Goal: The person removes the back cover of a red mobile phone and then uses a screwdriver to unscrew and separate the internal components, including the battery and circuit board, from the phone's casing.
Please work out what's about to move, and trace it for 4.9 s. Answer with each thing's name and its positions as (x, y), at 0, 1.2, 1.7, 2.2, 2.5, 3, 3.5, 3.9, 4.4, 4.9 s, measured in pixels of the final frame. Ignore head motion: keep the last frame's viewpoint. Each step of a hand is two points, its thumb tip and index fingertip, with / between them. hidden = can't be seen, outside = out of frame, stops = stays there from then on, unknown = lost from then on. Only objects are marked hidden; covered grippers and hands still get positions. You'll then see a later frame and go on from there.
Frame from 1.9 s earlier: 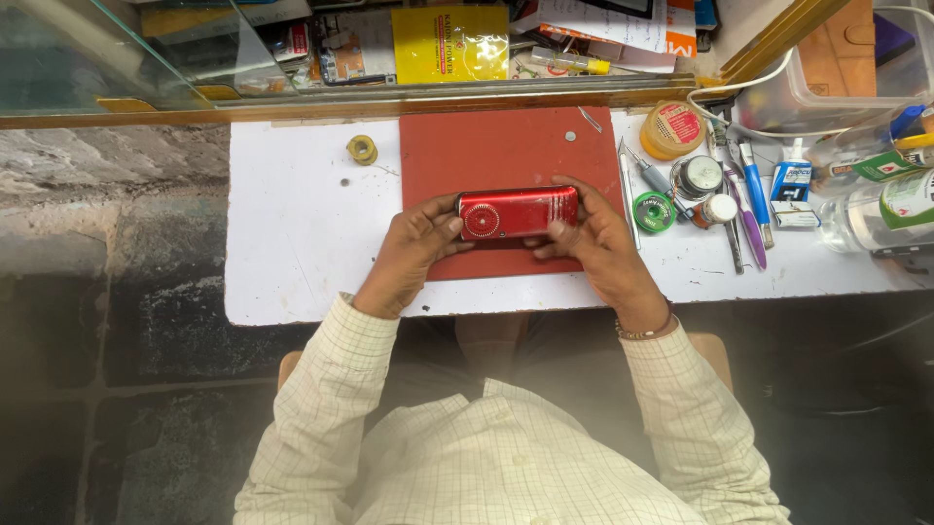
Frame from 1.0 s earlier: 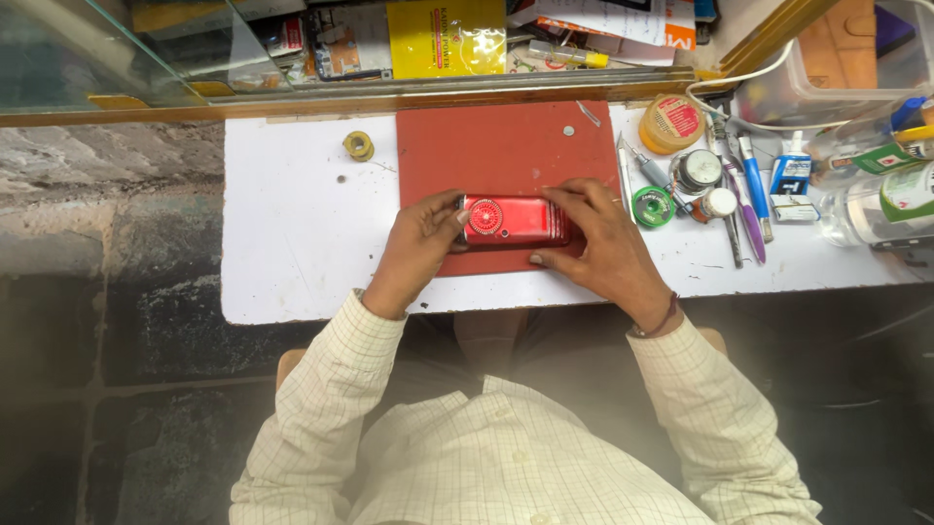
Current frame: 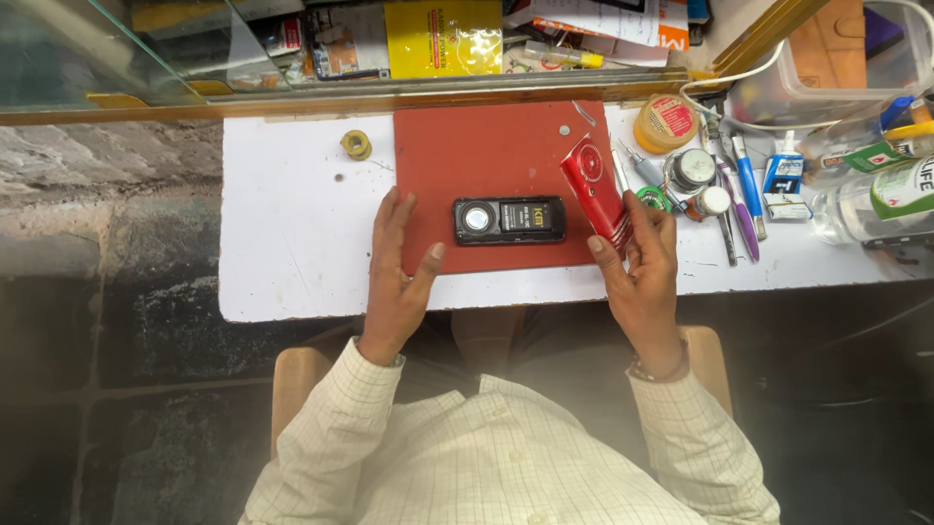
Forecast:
red phone back cover with white inside: (595, 191) (584, 208) (298, 229) stops
black mobile phone body: (509, 220) (509, 220) (509, 220) (509, 220) (509, 220) (512, 240) stops
left hand: (439, 246)/(411, 198) (455, 278)/(431, 224) (281, 221)/(283, 217) (283, 218)/(262, 219) (426, 271)/(405, 257) (485, 277)/(475, 214) (485, 274)/(471, 212) (482, 273)/(470, 208) stops
right hand: (593, 240)/(626, 194) (600, 264)/(588, 240) (519, 281)/(501, 255) (679, 237)/(688, 219) (605, 255)/(611, 234) (614, 223)/(622, 208) (678, 178)/(687, 165) (642, 179)/(650, 173) (590, 144)/(596, 138) (628, 162)/(638, 153)

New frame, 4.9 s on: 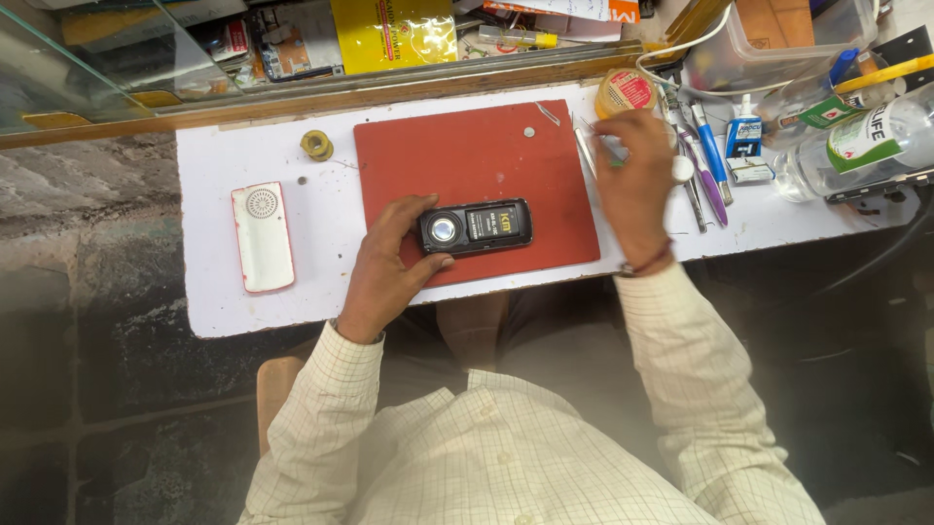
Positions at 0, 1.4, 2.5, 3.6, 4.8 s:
black mobile phone body: (474, 227) (473, 182) (490, 174) (497, 180) (482, 176)
black phone battery: (493, 223) (488, 200) (492, 197) (496, 203) (508, 186)
metal tweezers: (693, 198) (724, 233) (567, 187) (565, 160) (534, 217)
left hand: (453, 264)/(434, 198) (448, 171)/(422, 133) (477, 154)/(482, 124) (478, 161)/(485, 131) (496, 182)/(489, 144)
right hand: (590, 142)/(599, 132) (707, 215)/(711, 216) (532, 187)/(539, 174) (534, 170)/(541, 162) (503, 204)/(517, 169)

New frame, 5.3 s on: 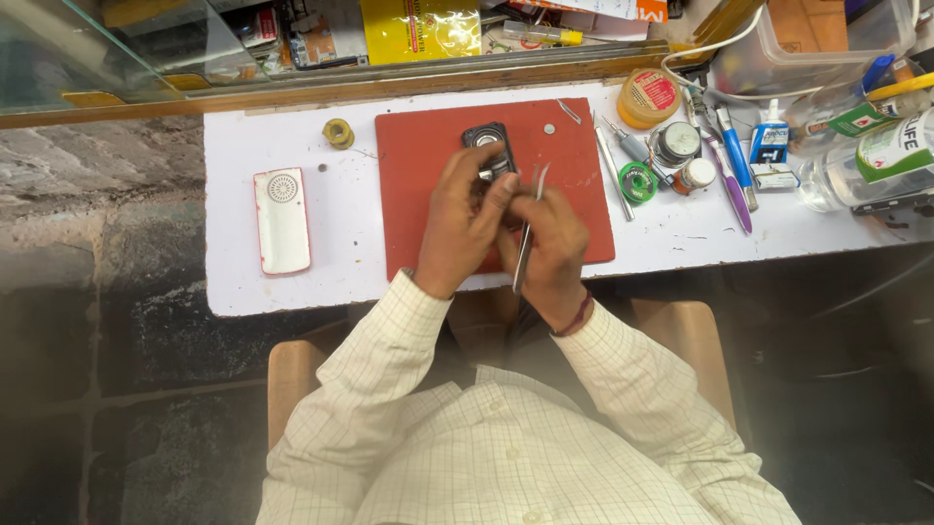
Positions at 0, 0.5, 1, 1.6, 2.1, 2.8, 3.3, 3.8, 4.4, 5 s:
black mobile phone body: (492, 163) (495, 178) (495, 178) (495, 178) (504, 183) (487, 204) (489, 214) stops
black phone battery: (397, 198) (287, 215) (292, 216) stops
metal tweezers: (528, 233) (733, 223) (734, 181) (720, 153) (720, 153) hidden hidden hidden hidden hidden
gray precision screwdriver: (633, 146) (633, 146) (633, 146) (633, 146) (633, 146) (633, 146) (633, 146) (631, 128) (636, 160) (594, 205)
left hand: (507, 185)/(499, 153) (289, 202)/(272, 183) (292, 205)/(279, 188) (430, 229)/(426, 176) (484, 218)/(511, 142) (456, 239)/(443, 180) (453, 249)/(441, 190) (451, 249)/(437, 184) (452, 249)/(428, 177) (454, 272)/(434, 178)
right hand: (498, 219)/(508, 201) (720, 187)/(738, 182) (735, 187)/(733, 161) (740, 192)/(736, 180) (712, 188)/(720, 181) (527, 231)/(538, 141) (629, 143)/(630, 128) (629, 129)/(630, 111) (626, 171)/(642, 150) (586, 222)/(601, 183)

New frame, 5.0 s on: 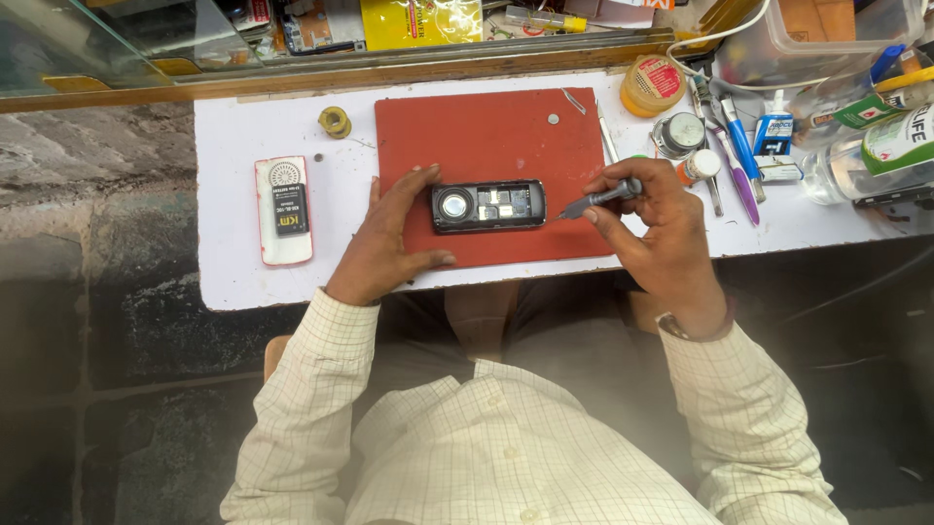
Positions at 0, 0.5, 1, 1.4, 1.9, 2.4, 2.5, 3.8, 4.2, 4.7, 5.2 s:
gray precision screwdriver: (600, 197) (589, 196) (573, 199) (568, 203) stops
left hand: (454, 265)/(434, 169) (447, 245)/(430, 168) stops
right hand: (590, 214)/(606, 174) (580, 208)/(594, 170) (567, 214)/(590, 179) (564, 214)/(583, 181) (568, 215)/(582, 181) (546, 215)/(574, 177) (551, 218)/(573, 179) stops

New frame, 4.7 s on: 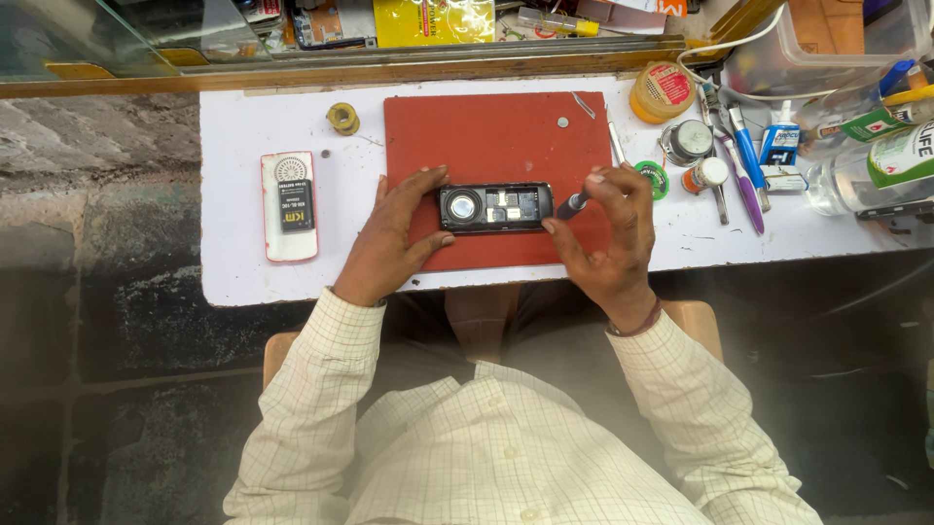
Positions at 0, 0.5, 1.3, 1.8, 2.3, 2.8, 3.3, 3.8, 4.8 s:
gray precision screwdriver: (574, 204) (575, 205) (574, 205) (574, 206) (580, 198) (593, 208) (615, 189) (621, 184) (612, 179)
left hand: (453, 242)/(442, 168) (452, 241)/(443, 169) (453, 242)/(442, 168) (453, 241)/(442, 168) (453, 242)/(443, 170) (457, 245)/(445, 173) (533, 227)/(527, 209) (367, 169)/(356, 171) (458, 241)/(437, 183)
right hand: (559, 217)/(588, 184) (564, 215)/(589, 183) (568, 221)/(594, 188) (568, 216)/(591, 185) (556, 216)/(604, 177) (578, 222)/(619, 185) (593, 205)/(671, 164) (598, 200)/(677, 162) (594, 193)/(661, 162)

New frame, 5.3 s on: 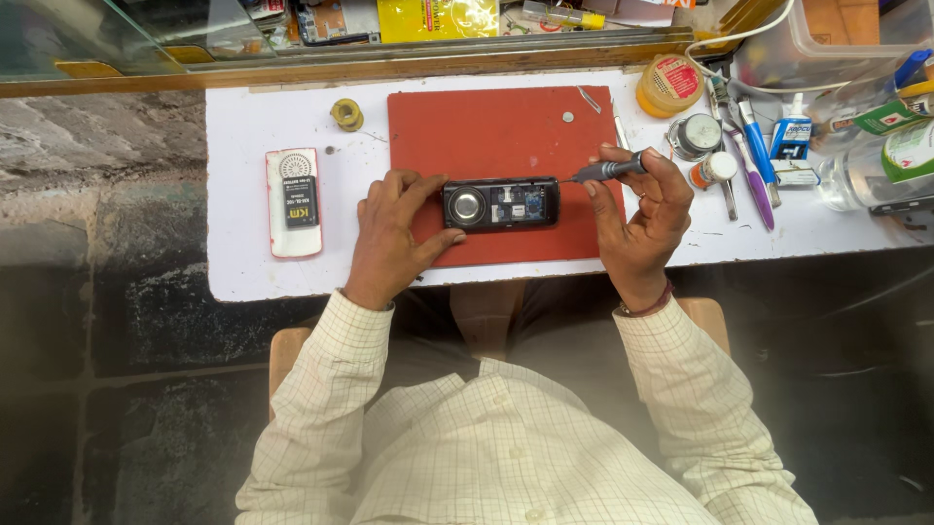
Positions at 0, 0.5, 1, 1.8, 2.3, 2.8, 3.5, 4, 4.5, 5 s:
gray precision screwdriver: (606, 169) (597, 163) (599, 158) (598, 166) (579, 151) (581, 148) (577, 150) (572, 149) (572, 156) (579, 152)
right hand: (588, 183)/(645, 154) (580, 176)/(628, 141) (583, 172)/(632, 135) (583, 179)/(631, 143) (564, 173)/(597, 121) (563, 171)/(608, 114) (555, 175)/(594, 126) (564, 167)/(587, 124) (566, 171)/(591, 133) (563, 164)/(596, 127)

